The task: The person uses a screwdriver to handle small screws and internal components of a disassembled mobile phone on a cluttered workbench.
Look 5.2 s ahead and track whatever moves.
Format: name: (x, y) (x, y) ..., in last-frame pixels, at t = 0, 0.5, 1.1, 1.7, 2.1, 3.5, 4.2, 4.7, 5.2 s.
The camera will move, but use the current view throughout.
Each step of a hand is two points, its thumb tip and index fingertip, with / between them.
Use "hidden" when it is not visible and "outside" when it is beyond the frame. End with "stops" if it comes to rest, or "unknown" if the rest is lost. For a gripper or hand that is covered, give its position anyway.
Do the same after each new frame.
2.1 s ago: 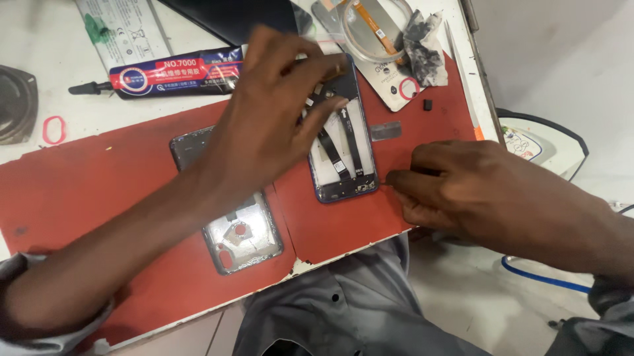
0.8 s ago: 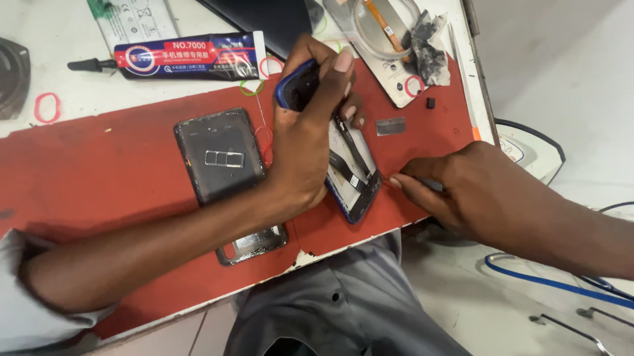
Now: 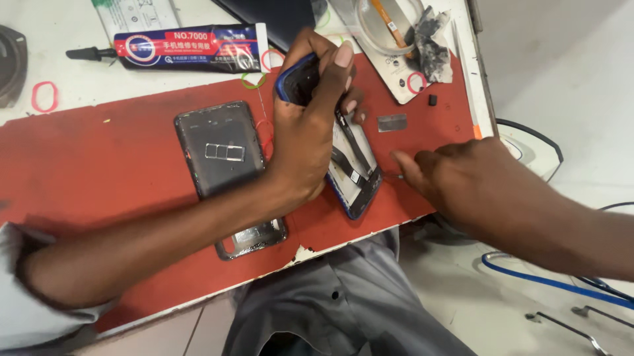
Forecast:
left hand: (350, 53)/(334, 76) (345, 53)/(334, 77) (339, 44)/(331, 69) (343, 50)/(330, 77) stops
right hand: (436, 188)/(400, 151) (417, 193)/(415, 167) (450, 173)/(400, 153) (442, 182)/(401, 155) (429, 177)/(423, 160) (445, 171)/(397, 142) (438, 173)/(413, 143) (398, 186)/(424, 164) (403, 176)/(419, 151)

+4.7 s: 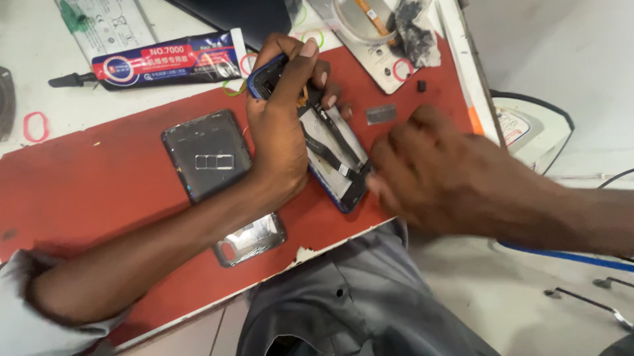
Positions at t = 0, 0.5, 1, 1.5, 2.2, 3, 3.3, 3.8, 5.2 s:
opened blue phone body: (315, 132) (313, 137) (311, 135) (310, 136) (316, 129) (345, 128) (369, 117) stops
gray precision screwdriver: hidden hidden hidden (397, 172) (409, 172) (430, 121) (425, 131) (456, 74) (418, 138)
left hand: (309, 48)/(301, 73) (309, 50)/(301, 78) (310, 51)/(303, 75) (309, 48)/(305, 71) (333, 60)/(328, 32) (361, 99)/(359, 48) (377, 140)/(382, 108) (282, 165)/(276, 159) (217, 157)/(223, 155)
right hand: (386, 183)/(411, 158) (391, 172)/(405, 146) (388, 181)/(395, 148) (383, 172)/(400, 147) (406, 192)/(414, 163) (433, 139)/(426, 98) (424, 149)/(416, 114) (416, 89)/(436, 43) (424, 133)/(410, 129)

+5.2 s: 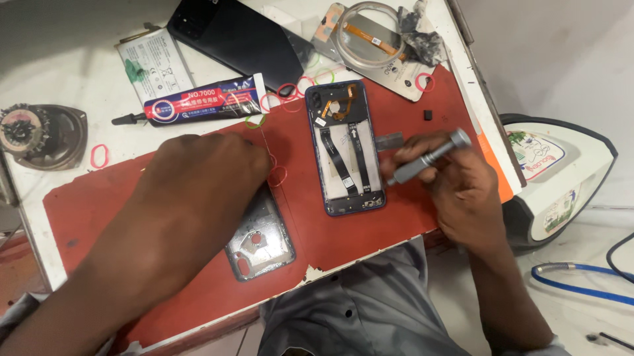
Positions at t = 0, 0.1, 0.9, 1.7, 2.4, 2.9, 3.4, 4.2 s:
gray precision screwdriver: (420, 164) (414, 162) (396, 174) (381, 192) (372, 191) (373, 191) (375, 190) (378, 188)
left hand: (236, 185)/(242, 184) (232, 200)/(235, 199) (286, 193)/(303, 188) (343, 209)/(353, 192) (328, 179)/(355, 174) (368, 195)/(400, 187) (390, 221)/(398, 181) (383, 211)/(362, 178)
right hand: (424, 159)/(413, 156) (427, 158)/(412, 131) (400, 179)/(410, 131) (366, 208)/(382, 176) (405, 188)/(380, 194) (390, 219)/(369, 187) (417, 226)/(374, 175) (429, 223)/(376, 173)

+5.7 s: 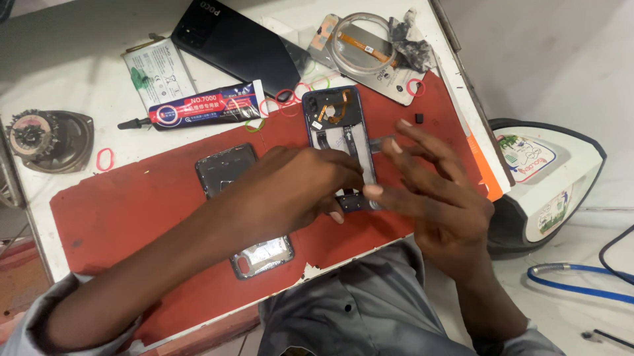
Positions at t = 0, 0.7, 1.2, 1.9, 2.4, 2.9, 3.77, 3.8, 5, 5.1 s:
gray precision screwdriver: hidden (385, 190) (385, 190) (387, 193) (399, 180) (385, 187) (379, 194) (379, 194) (389, 190) (397, 184)
left hand: (335, 209)/(356, 190) (343, 223)/(358, 190) (345, 222)/(362, 184) (346, 224)/(362, 187) (347, 223)/(356, 189) (349, 224)/(357, 194) (347, 222)/(355, 190) stops
right hand: (391, 187)/(371, 179) (402, 191)/(390, 160) (414, 180)/(393, 155) (393, 193)/(392, 165) (401, 186)/(426, 134) (384, 194)/(391, 158) (385, 194)/(381, 169) (381, 199)/(383, 171) (401, 195)/(397, 156) (404, 188)/(418, 147)

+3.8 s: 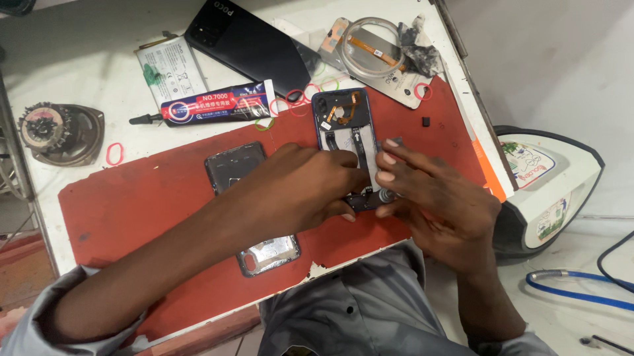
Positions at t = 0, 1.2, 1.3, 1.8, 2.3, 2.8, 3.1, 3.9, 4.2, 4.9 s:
gray precision screwdriver: (383, 196) (392, 192) (400, 186) (400, 176) (390, 181) (383, 183) (378, 185) hidden hidden (376, 187)
left hand: (351, 223)/(358, 191) (349, 219)/(353, 192) (350, 219)/(360, 191) (351, 216)/(361, 181) (354, 202)/(361, 180) (354, 191)/(382, 184) (349, 188)/(369, 181) (374, 203)/(379, 184) (373, 197)/(402, 181) (357, 204)/(363, 175)
right hand: (384, 201)/(388, 173) (403, 198)/(401, 159) (407, 190)/(422, 150) (404, 179)/(426, 136) (371, 198)/(403, 152) (380, 209)/(373, 180) (396, 215)/(378, 170) (392, 206)/(369, 179) (416, 228)/(372, 181) (401, 179)/(388, 166)

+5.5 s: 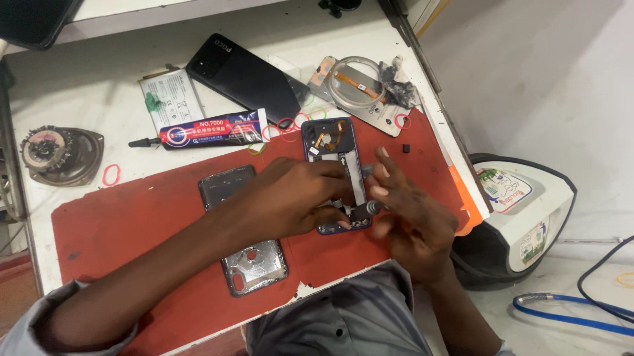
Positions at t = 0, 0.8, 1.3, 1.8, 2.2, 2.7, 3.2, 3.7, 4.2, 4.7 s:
gray precision screwdriver: (369, 209) (365, 206) (371, 202) (384, 195) (404, 186) (398, 183) (388, 187) (377, 192) (356, 205) (343, 209)
left hand: (339, 223)/(352, 202) (345, 222)/(353, 214) (349, 226)/(352, 212) (349, 226)/(354, 214) (348, 220)/(353, 204) (235, 249)/(244, 236) (238, 245)/(248, 234) (281, 243)/(302, 228) (293, 244)/(296, 237) (310, 241)/(300, 237)
right hand: (388, 207)/(378, 188) (392, 200)/(371, 181) (394, 208)/(382, 170) (378, 202)/(407, 154) (404, 189)/(444, 146) (398, 187)/(428, 138) (383, 192)/(417, 143) (371, 202)/(398, 152) (348, 220)/(359, 190) (379, 206)/(345, 195)

